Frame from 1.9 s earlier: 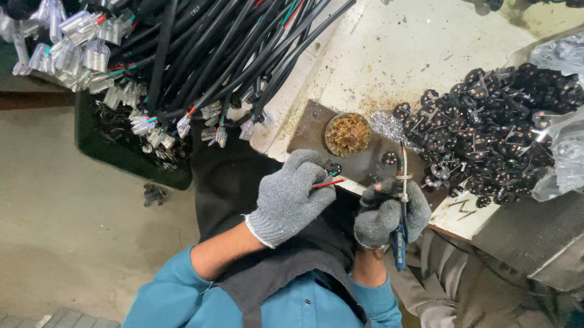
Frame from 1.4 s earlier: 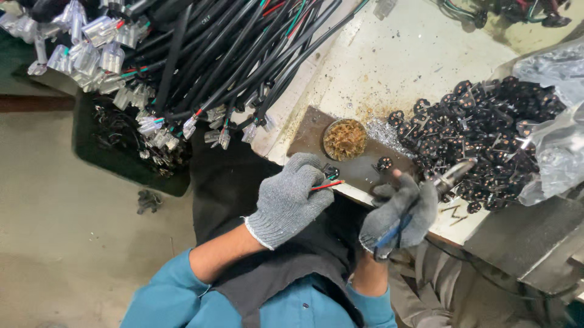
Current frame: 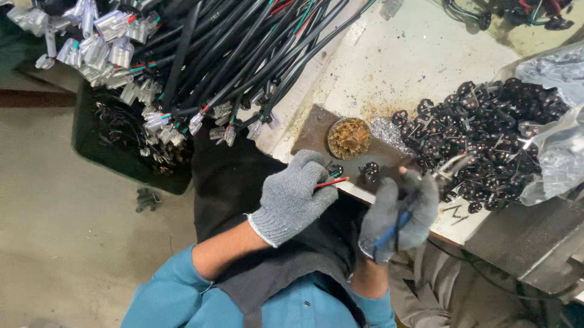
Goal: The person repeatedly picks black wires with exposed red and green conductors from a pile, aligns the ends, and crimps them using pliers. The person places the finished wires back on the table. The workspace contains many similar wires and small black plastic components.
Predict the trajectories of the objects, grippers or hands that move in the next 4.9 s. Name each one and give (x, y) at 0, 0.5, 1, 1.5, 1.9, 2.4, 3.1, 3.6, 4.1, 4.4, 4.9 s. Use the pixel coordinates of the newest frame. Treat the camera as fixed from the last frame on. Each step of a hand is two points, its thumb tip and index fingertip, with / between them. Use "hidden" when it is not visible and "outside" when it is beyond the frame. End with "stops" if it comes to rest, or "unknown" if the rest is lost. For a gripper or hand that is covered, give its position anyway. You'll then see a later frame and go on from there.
blue-handled soldering iron: (415, 205) (391, 202) (358, 192) (355, 191) (357, 194) (358, 195) (367, 225) (367, 225) (391, 217) (379, 221) (360, 226)
black cable with red and green wires: (319, 184) (320, 183) (331, 177) (334, 183) (333, 176) (328, 175) (333, 174) stops
left hand: (334, 193)/(322, 178) (337, 199)/(324, 169) (325, 183)/(322, 173) (328, 186)/(332, 179) (329, 185)/(327, 173) (338, 186)/(324, 177) stops
right hand: (393, 187)/(423, 182) (376, 190)/(386, 186) (324, 183)/(351, 174) (326, 184)/(350, 171) (336, 181)/(350, 176) (341, 183)/(353, 182) (360, 213)/(362, 205) (365, 213)/(364, 203) (384, 214)/(377, 197) (371, 210)/(372, 201) (358, 215)/(359, 208)

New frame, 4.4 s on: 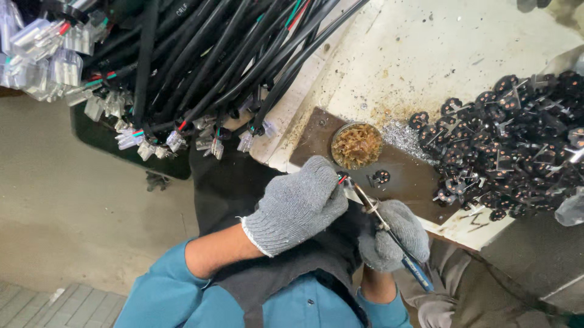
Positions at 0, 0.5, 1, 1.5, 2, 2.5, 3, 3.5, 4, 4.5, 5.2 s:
blue-handled soldering iron: (388, 231) (367, 236) (382, 230) (408, 212) (438, 228) (435, 224) (410, 206) (426, 163) (392, 199) (392, 200) (403, 214)
black cable with red and green wires: (339, 181) (339, 183) (339, 181) (340, 178) (341, 180) (340, 179) (320, 174) stops
round black plastic connector: (342, 177) (342, 177) (343, 176) (343, 174) (345, 176) (345, 175) (325, 169) (326, 169) (325, 169) (325, 171) (327, 166)
round black plastic connector: (381, 177) (381, 177) (381, 177) (381, 177) (381, 177) (387, 180) (393, 183) (374, 177) stops
left hand: (345, 199)/(330, 190) (346, 193)/(330, 187) (344, 194)/(329, 188) (341, 186)/(329, 181) (344, 187)/(331, 179) (345, 185)/(334, 179) (325, 181)/(311, 176) (326, 178)/(313, 174) (327, 184)/(311, 180) (325, 182)/(312, 176) (327, 172)/(313, 172)
right hand: (379, 220)/(381, 207) (365, 224)/(366, 216) (369, 221)/(368, 209) (406, 212)/(395, 194) (420, 196)/(445, 182) (404, 189)/(438, 187) (386, 183)/(420, 181) (424, 153)/(449, 135) (371, 190)/(400, 183) (385, 182)/(398, 171) (388, 190)/(401, 176)

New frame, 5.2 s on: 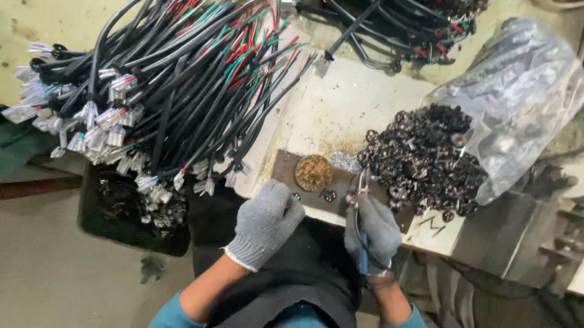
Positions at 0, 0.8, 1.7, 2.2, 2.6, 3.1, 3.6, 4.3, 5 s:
blue-handled soldering iron: (361, 223) (356, 218) (370, 220) (386, 235) (355, 238) (359, 224) (358, 229) (365, 228) (365, 224)
black cable with red and green wires: hidden hidden hidden (329, 243) (313, 233) (307, 229) (302, 240) (310, 254) (310, 247)
right hand: (346, 207)/(350, 192) (348, 203)/(355, 193) (360, 209)/(366, 197) (352, 230)/(374, 214) (332, 232)/(346, 223) (328, 236)/(350, 216) (329, 237)/(353, 214) (330, 241)/(358, 215) (342, 221)/(371, 205)

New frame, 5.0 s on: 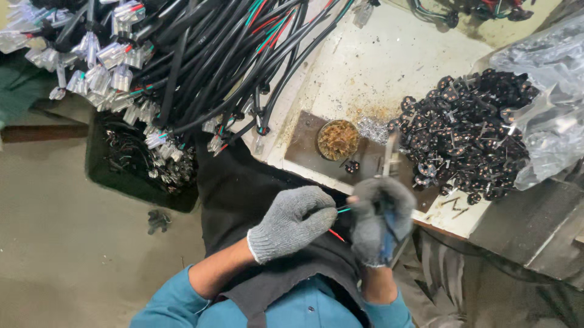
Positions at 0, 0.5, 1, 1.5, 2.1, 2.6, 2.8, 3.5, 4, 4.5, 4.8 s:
blue-handled soldering iron: (387, 200) (397, 198) (370, 187) (391, 220) (365, 228) (368, 223) (374, 222) (380, 222) (379, 220) stops
black cable with red and green wires: (324, 219) (316, 213) (300, 170) (307, 188) (312, 190) (313, 188) (316, 187) stops
round black plastic connector: (351, 167) (351, 167) (347, 167) (333, 166) stops
left hand: (330, 214)/(329, 211) (325, 205)/(324, 203) (317, 159)/(314, 158) (328, 178)/(325, 173) (331, 182)/(325, 177) (333, 181)/(324, 179) (333, 182)/(320, 182) (336, 186)/(321, 183) stops
right hand: (361, 195)/(397, 181) (360, 196)/(394, 184) (350, 175)/(360, 169) (382, 216)/(382, 196) (358, 214)/(361, 207) (364, 214)/(364, 204) (366, 207)/(367, 202) (372, 213)/(374, 199) (373, 215)/(375, 200) (374, 212)/(372, 200) (367, 213)/(369, 201)

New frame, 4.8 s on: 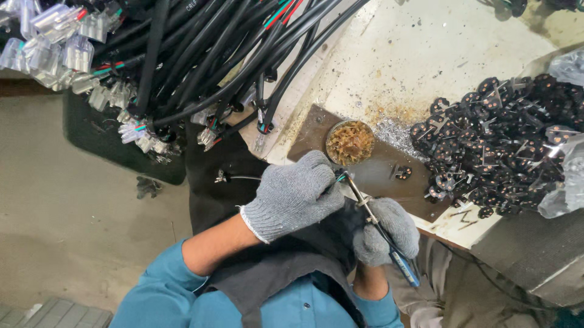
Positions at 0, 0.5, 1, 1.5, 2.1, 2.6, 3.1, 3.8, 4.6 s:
blue-handled soldering iron: (380, 228) (365, 228) (377, 227) (402, 226) (385, 226) (464, 271) (420, 201) (421, 202) (348, 205)
black cable with red and green wires: (322, 190) (324, 188) (324, 187) (323, 187) (324, 187) (324, 185) (324, 186) (311, 184) (318, 187)
left hand: (342, 192)/(326, 186) (342, 190)/(327, 186) (342, 189)/(326, 185) (340, 185)/(326, 183) (340, 187)/(325, 184) (340, 185)/(326, 183) (341, 186)/(326, 183) (327, 181)/(311, 184) (335, 193)/(323, 186)
right hand: (372, 221)/(374, 205) (363, 214)/(365, 207) (370, 213)/(367, 203) (393, 224)/(392, 202) (378, 219)/(379, 202) (437, 243)/(452, 228) (397, 185)/(431, 184) (398, 195)/(431, 191) (354, 189)/(349, 181)

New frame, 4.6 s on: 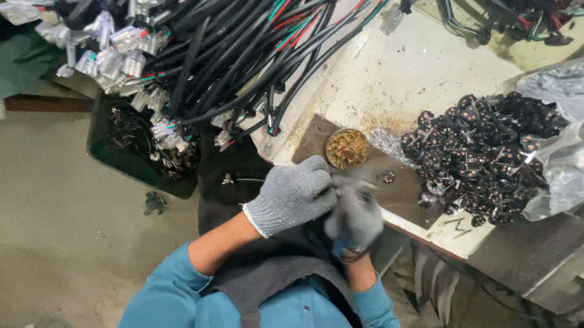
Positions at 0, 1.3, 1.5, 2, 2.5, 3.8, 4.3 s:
blue-handled soldering iron: (349, 214) (377, 221) (382, 220) (398, 206) (352, 203) (349, 200) (352, 207)
black cable with red and green wires: (319, 191) (334, 217) (330, 212) (315, 170) (322, 184) (316, 184) (323, 187)
round black plastic connector: hidden (350, 205) (340, 195) (338, 174) (336, 186) (339, 185) (334, 182)
left hand: (335, 196)/(324, 190) (338, 230)/(339, 217) (333, 227)/(332, 215) (328, 166)/(322, 165) (323, 185)/(321, 181) (326, 193)/(325, 186) (328, 192)/(323, 185)
right hand: (354, 199)/(349, 191) (348, 224)/(380, 207) (350, 219)/(384, 204) (369, 195)/(402, 194) (323, 191)/(345, 185) (326, 191)/(343, 183) (336, 193)/(348, 191)

